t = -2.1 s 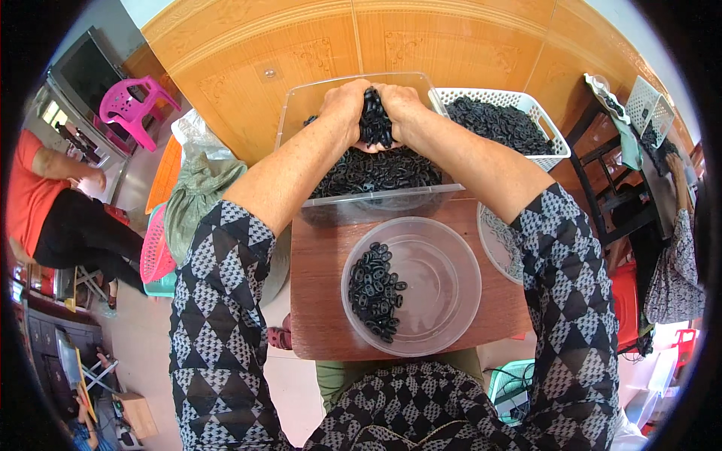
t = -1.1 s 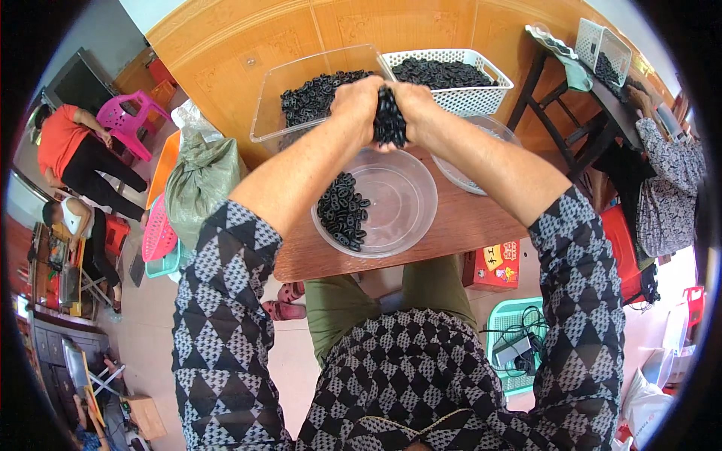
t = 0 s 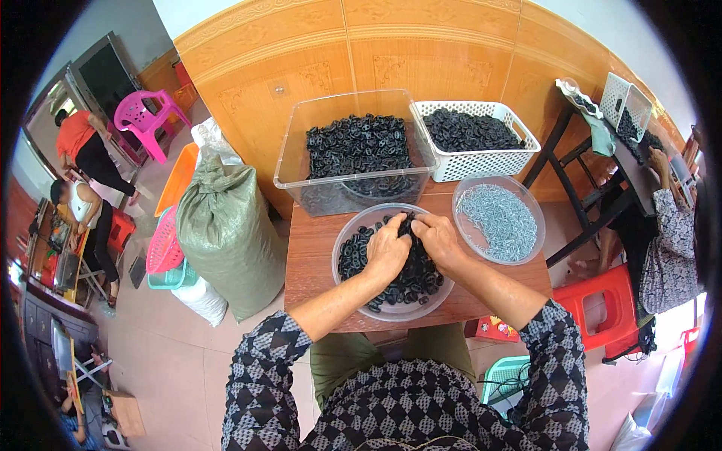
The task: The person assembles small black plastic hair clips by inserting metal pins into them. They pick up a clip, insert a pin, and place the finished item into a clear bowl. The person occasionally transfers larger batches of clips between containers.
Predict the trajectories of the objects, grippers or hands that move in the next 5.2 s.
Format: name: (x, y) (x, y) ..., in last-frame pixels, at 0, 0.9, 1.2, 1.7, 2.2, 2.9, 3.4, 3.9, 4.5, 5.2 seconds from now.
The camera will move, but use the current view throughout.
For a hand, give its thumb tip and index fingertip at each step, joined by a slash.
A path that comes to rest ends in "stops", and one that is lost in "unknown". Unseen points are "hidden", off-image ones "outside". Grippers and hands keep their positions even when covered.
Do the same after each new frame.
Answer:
handful of black plastic clips: hidden hidden hidden (366, 154) (370, 148) (371, 126) (409, 139) (433, 199) (430, 249) (423, 254)
left hand: (409, 236)/(402, 217) (340, 144)/(335, 146) (335, 143)/(325, 151) (353, 135)/(339, 152) (359, 119)/(360, 132) (361, 100)/(365, 107) (400, 109)/(400, 117) (426, 170)/(422, 179) (418, 211)/(414, 218) (411, 235)/(408, 224)
right hand: (415, 223)/(412, 226) (410, 130)/(412, 137) (389, 134)/(399, 140) (368, 132)/(387, 143) (367, 120)/(373, 135) (363, 99)/(366, 114) (394, 114)/(399, 126) (430, 170)/(427, 187) (426, 210)/(427, 218) (435, 231)/(430, 212)

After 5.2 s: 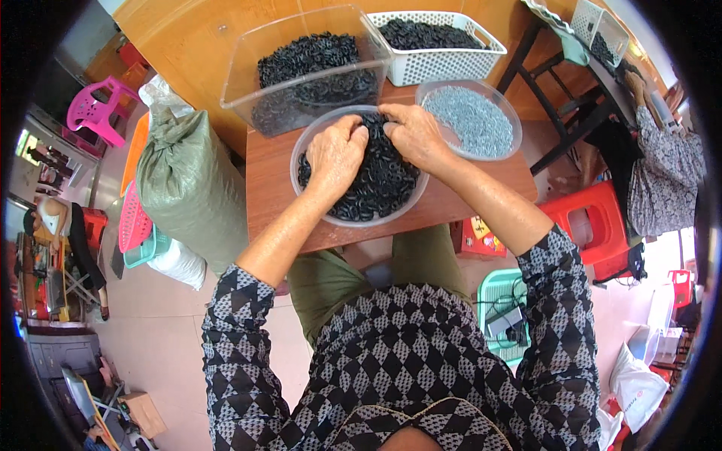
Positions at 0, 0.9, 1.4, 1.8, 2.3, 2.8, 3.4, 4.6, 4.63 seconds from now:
left hand: (361, 129)/(358, 121) (289, 173)/(291, 162) (269, 202)/(275, 198) (261, 201)/(268, 197) (248, 197)/(254, 194) (244, 199)/(250, 195) (298, 200)/(292, 189) (338, 165)/(341, 162) (339, 165)/(341, 161)
right hand: (388, 127)/(382, 109) (426, 146)/(422, 144) (449, 153)/(447, 149) (443, 167)/(441, 163) (433, 163)/(429, 158) (430, 164)/(426, 162) (434, 175)/(430, 169) (423, 176)/(421, 164) (419, 176)/(415, 163)

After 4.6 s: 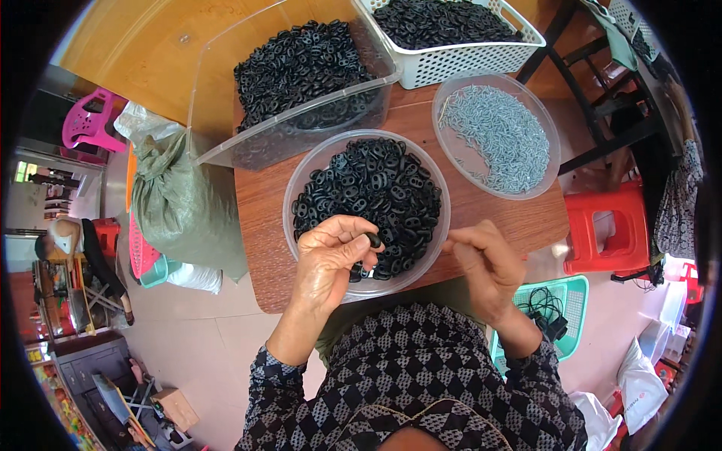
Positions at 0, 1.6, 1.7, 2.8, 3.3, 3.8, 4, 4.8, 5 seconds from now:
small black plastic clip piece: hidden hidden hidden (389, 214) (382, 228) (388, 239) (397, 236) (386, 240) (389, 240)
left hand: (368, 236)/(370, 228) (373, 192)/(377, 187) (373, 191)/(376, 186) (380, 209)/(386, 204) (377, 224)/(380, 224) (387, 233)/(384, 234) (395, 231)/(393, 231) (383, 235)/(384, 235) (387, 236)/(387, 235)
right hand: (459, 245)/(455, 233) (439, 223)/(440, 213) (439, 222)/(440, 213) (397, 222)/(398, 221) (487, 172)/(487, 168) (480, 161)/(476, 159) (476, 169)/(474, 167) (474, 157)/(475, 156) (467, 165)/(467, 162)

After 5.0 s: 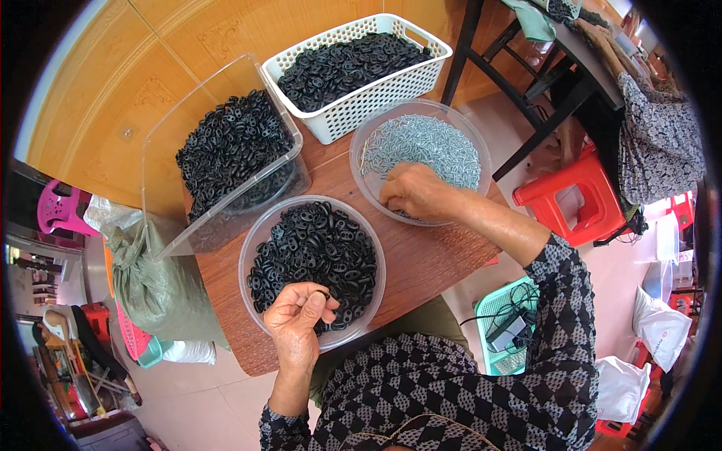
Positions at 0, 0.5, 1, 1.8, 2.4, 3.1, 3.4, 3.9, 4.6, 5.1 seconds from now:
small black plastic clip piece: (324, 294) (327, 293) (325, 296) (294, 286) (284, 299) (292, 303) (294, 303) (288, 300) (264, 302) (268, 310)
left hand: (320, 292)/(322, 290) (322, 291)/(324, 289) (319, 293)/(321, 293) (294, 288)/(296, 284) (282, 302)/(284, 294) (290, 306)/(293, 298) (293, 306)/(294, 298) (286, 302)/(289, 296) (259, 303)/(262, 296) (266, 311)/(267, 305)
right hand: (391, 203)/(390, 200) (398, 196)/(397, 191) (391, 195)/(394, 193) (313, 297)/(307, 296) (306, 299)/(304, 297) (303, 299)/(301, 296) (303, 300)/(305, 300) (292, 302)/(299, 300) (309, 286)/(305, 282) (320, 331)/(317, 326)

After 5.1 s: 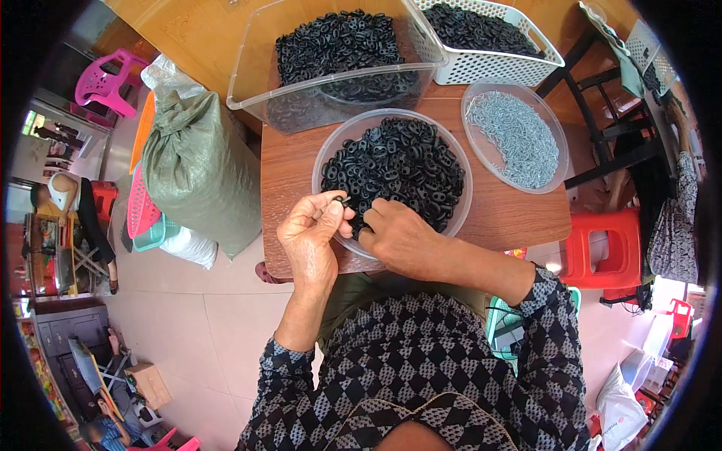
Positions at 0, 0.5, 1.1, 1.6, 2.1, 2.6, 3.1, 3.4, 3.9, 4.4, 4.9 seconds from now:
small black plastic clip piece: (341, 201) (358, 203) (373, 201) (373, 196) (394, 193) (411, 194) (423, 195) stops
small black plastic clip piece: hidden (382, 197) (387, 199) (386, 196) (408, 185) (422, 183) (431, 184) (430, 185) (428, 190) (425, 191) (428, 197)
left hand: (338, 201)/(340, 195) (354, 204)/(358, 197) (370, 204)/(370, 190) (367, 196)/(368, 192) (386, 194)/(389, 192) (402, 194)/(403, 191) (415, 194)/(415, 197) (416, 193)/(416, 197) (415, 195)/(416, 197) (424, 197)/(421, 178) (427, 201)/(425, 182)
right hand: (379, 248)/(379, 240) (391, 202)/(385, 192) (393, 194)/(384, 184) (396, 198)/(393, 187) (419, 185)/(411, 176) (434, 186)/(428, 175) (440, 190)/(439, 177) (441, 190)/(438, 179) (438, 195)/(436, 183) (437, 198)/(435, 185) (440, 204)/(438, 189)

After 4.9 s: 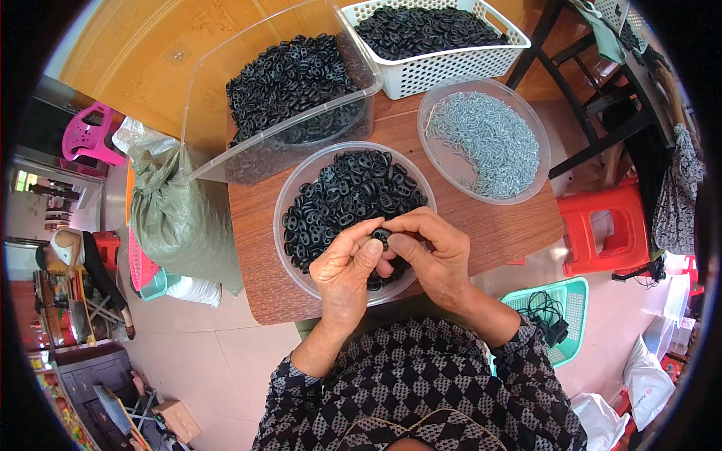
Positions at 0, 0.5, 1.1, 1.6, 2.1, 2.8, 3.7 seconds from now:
small black plastic clip piece: (380, 238) (382, 234) (382, 238) (381, 242) (392, 221) (437, 28) hidden
small black plastic clip piece: (381, 237) (383, 233) (383, 237) (382, 242) (394, 222) (437, 28) hidden
left hand: (379, 242)/(378, 220) (377, 235)/(374, 214) (376, 249)/(371, 223) (372, 248)/(369, 233) (383, 236)/(377, 205) (334, 260)/(338, 245) outside/(87, 416)
right hand: (395, 241)/(391, 226) (385, 250)/(389, 223) (386, 254)/(391, 228) (382, 252)/(391, 234) (395, 230)/(401, 210) (438, 36)/(442, 27) unknown

